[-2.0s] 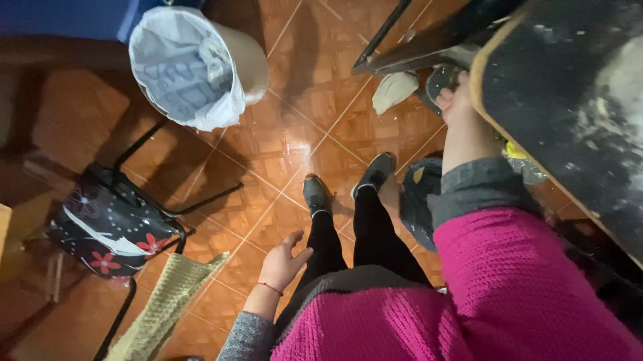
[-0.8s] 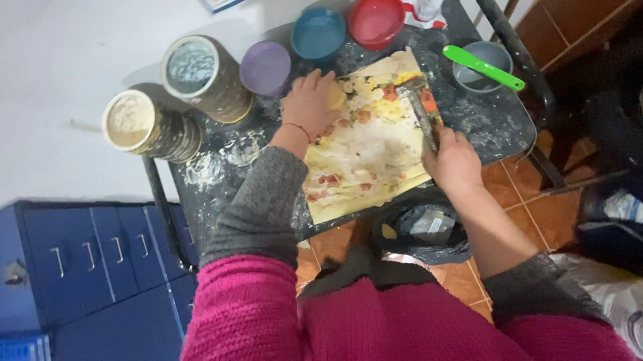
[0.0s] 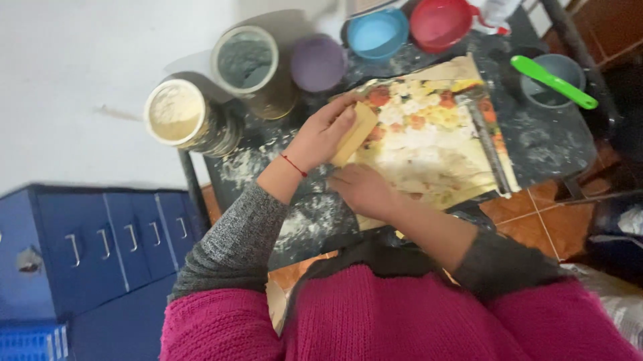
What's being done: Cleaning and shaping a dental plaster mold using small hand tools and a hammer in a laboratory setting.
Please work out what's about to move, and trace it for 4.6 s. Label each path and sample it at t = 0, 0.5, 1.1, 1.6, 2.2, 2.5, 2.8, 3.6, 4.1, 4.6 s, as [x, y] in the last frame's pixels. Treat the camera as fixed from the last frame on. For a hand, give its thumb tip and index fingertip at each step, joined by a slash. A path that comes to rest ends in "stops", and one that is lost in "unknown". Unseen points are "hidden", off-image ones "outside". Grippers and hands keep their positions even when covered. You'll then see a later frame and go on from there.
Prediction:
yellow dental plaster mold: [354, 133] [260, 145] [345, 130] [415, 153] [415, 160] [418, 160] [415, 160] [418, 155] [416, 157] [404, 163]
small metal plaster knife: hidden [283, 161] [511, 140] [461, 191] [471, 165] [455, 175] [451, 170] [438, 177] [431, 182] [420, 183]
left hand: [353, 113]/[364, 101] [242, 128]/[249, 111] [350, 114]/[356, 90] [439, 151]/[430, 134] [438, 147]/[434, 133] [442, 145]/[430, 141] [442, 148]/[433, 139] [433, 154]/[430, 138] [431, 157]/[431, 137] [427, 151]/[425, 134]
right hand: [341, 194]/[331, 184] [298, 170]/[291, 163] [543, 155]/[549, 152] [475, 207]/[464, 205] [480, 185]/[487, 182] [459, 180]/[479, 188] [462, 179]/[483, 186] [458, 193]/[463, 191] [436, 189]/[439, 196] [423, 185]/[418, 176]

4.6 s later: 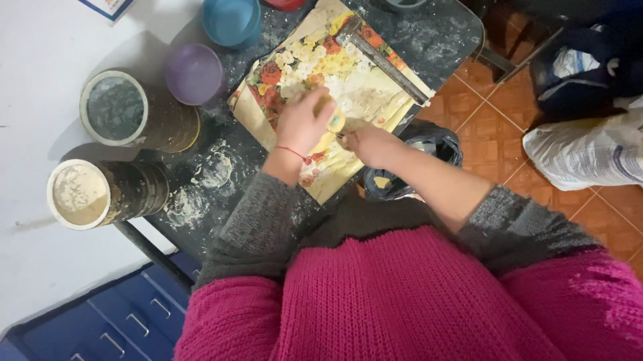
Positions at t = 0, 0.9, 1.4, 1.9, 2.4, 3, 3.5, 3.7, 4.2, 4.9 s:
yellow dental plaster mold: [325, 125] [274, 156] [383, 208] [396, 190] [438, 182] [456, 178] [461, 174] [462, 173] [466, 170] [472, 168]
small metal plaster knife: [343, 137] [367, 82] [367, 82] hidden hidden hidden hidden hidden hidden hidden
small yellow and teal plaster fragment: [337, 121] [315, 135] [427, 214] [454, 163] hidden hidden hidden hidden hidden hidden
left hand: [332, 105]/[325, 89] [233, 140]/[276, 125] [353, 175]/[395, 190] [394, 172]/[395, 177] [443, 170]/[440, 175] [462, 160]/[454, 171] [468, 159]/[453, 159] [472, 160]/[452, 157] [475, 160]/[459, 155] [481, 169]/[472, 161]
right hand: [344, 139]/[339, 131] [315, 160]/[304, 118] [419, 226]/[416, 199] [455, 158]/[457, 159] [473, 186]/[475, 176] [481, 182]/[482, 178] [487, 177]/[483, 180] [492, 175]/[486, 175] [491, 170]/[485, 171] [484, 175]/[480, 178]

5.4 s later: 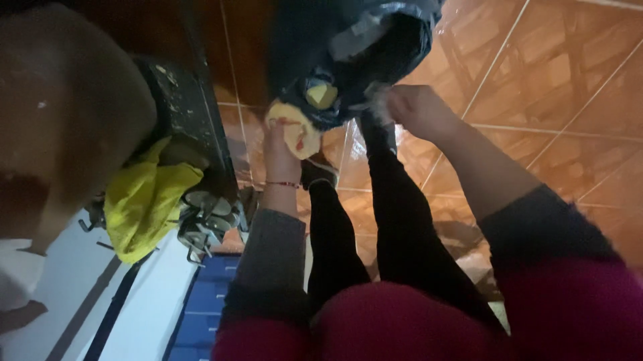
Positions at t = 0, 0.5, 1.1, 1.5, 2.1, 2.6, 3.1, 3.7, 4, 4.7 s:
yellow dental plaster mold: [293, 129] [315, 115] [314, 106] [290, 129] [292, 136] [306, 141] [300, 120] [284, 157] [293, 176] [35, 355]
clear plastic film: [377, 102] [360, 110] [340, 119] [365, 62] hidden hidden hidden hidden hidden hidden
left hand: [272, 121]/[273, 112] [298, 116]/[313, 82] [317, 106]/[307, 78] [278, 117]/[279, 98] [254, 119]/[289, 99] [280, 124]/[301, 106] [294, 114]/[298, 98] [243, 147]/[279, 118] [252, 166]/[293, 143] [63, 356]/[11, 352]
right hand: [394, 90]/[390, 93] [319, 142]/[344, 147] [329, 136]/[332, 148] [357, 78]/[356, 76] [343, 75]/[342, 53] [322, 152]/[317, 132] [333, 149]/[334, 146] [366, 51]/[364, 37] [359, 78]/[359, 70] [15, 291]/outside

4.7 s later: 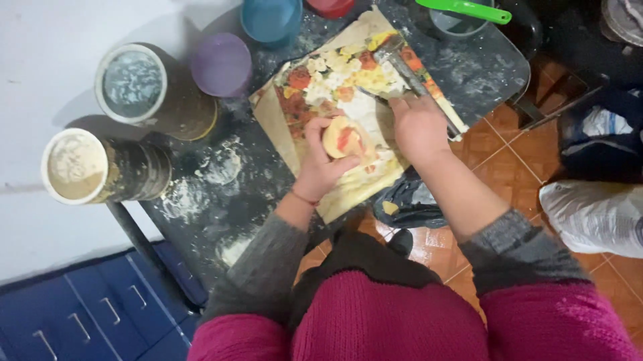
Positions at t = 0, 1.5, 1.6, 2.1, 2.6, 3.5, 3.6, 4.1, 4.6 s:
yellow dental plaster mold: [344, 139] [340, 158] [341, 159] [338, 157] [337, 159] [346, 159] [345, 161] [349, 160] [353, 154]
small metal plaster knife: [387, 97] [367, 161] [366, 162] [358, 160] [357, 162] [366, 164] [367, 167] [377, 173] [387, 157]
left hand: [358, 159]/[334, 122] [349, 184]/[320, 141] [349, 184]/[320, 141] [348, 180]/[317, 142] [348, 182]/[319, 143] [349, 182]/[323, 144] [350, 182]/[323, 143] [356, 186]/[328, 141] [352, 182]/[340, 128]
right hand: [397, 115]/[393, 102] [388, 173]/[396, 172] [388, 173]/[393, 172] [380, 175]/[384, 175] [378, 172]/[382, 176] [381, 181]/[390, 177] [378, 179]/[389, 180] [383, 181]/[389, 178] [397, 162]/[410, 162]

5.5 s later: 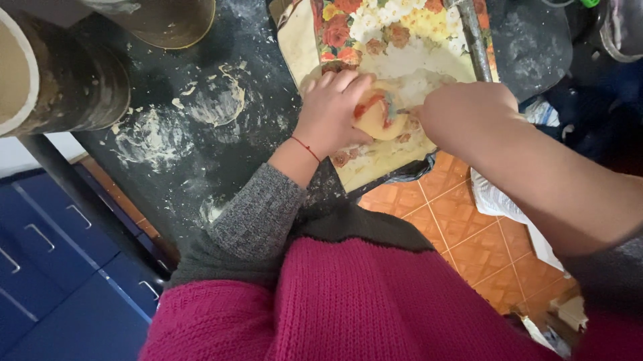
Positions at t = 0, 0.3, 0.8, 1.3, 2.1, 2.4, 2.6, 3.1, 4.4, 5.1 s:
yellow dental plaster mold: [380, 113] [378, 110] [379, 113] [378, 112] [382, 109] [382, 110] [380, 111] [398, 116] [548, 206] [485, 147]
small metal plaster knife: [410, 111] [406, 111] [405, 115] [397, 115] [404, 119] [402, 120] [398, 116] [428, 125] [524, 240] [522, 149]
left hand: [368, 145]/[371, 78] [366, 146]/[371, 77] [364, 147]/[371, 78] [364, 147]/[373, 79] [371, 144]/[375, 78] [368, 140]/[374, 76] [370, 143]/[374, 77] [386, 149]/[394, 82] [516, 223]/[575, 183] [459, 194]/[502, 107]
right hand: [448, 122]/[448, 128] [433, 112]/[430, 115] [415, 115]/[450, 125] [431, 131]/[426, 133] [418, 138]/[418, 145] [406, 128]/[410, 141] [408, 122]/[405, 143] [443, 139]/[434, 148] [516, 233]/[511, 245] [505, 172]/[501, 156]

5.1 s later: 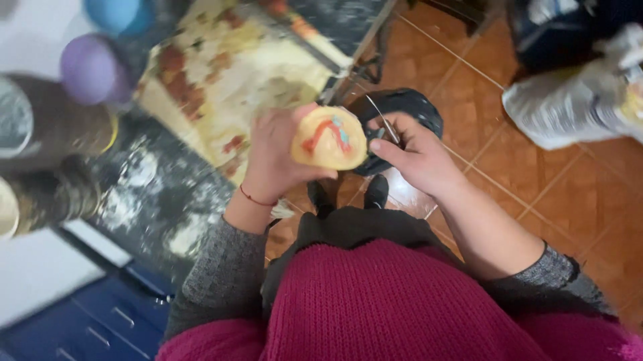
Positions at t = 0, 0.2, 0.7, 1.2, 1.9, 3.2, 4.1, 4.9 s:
yellow dental plaster mold: [329, 138] [252, 126] [249, 125] [250, 123] [250, 126] [246, 129] [246, 130] [246, 124]
small metal plaster knife: [383, 119] [317, 122] [266, 116] [268, 117] [266, 121] [269, 130] [257, 126] [277, 126]
left hand: [336, 180]/[316, 108] [269, 158]/[228, 105] [261, 153]/[222, 103] [261, 152]/[226, 107] [257, 153]/[227, 111] [261, 148]/[221, 120] [264, 151]/[225, 122] [261, 151]/[218, 115]
right hand: [376, 144]/[374, 132] [326, 137]/[328, 123] [278, 124]/[293, 124] [288, 124]/[296, 124] [285, 132]/[287, 128] [285, 142]/[291, 141] [286, 141]/[291, 139] [284, 135]/[288, 127]

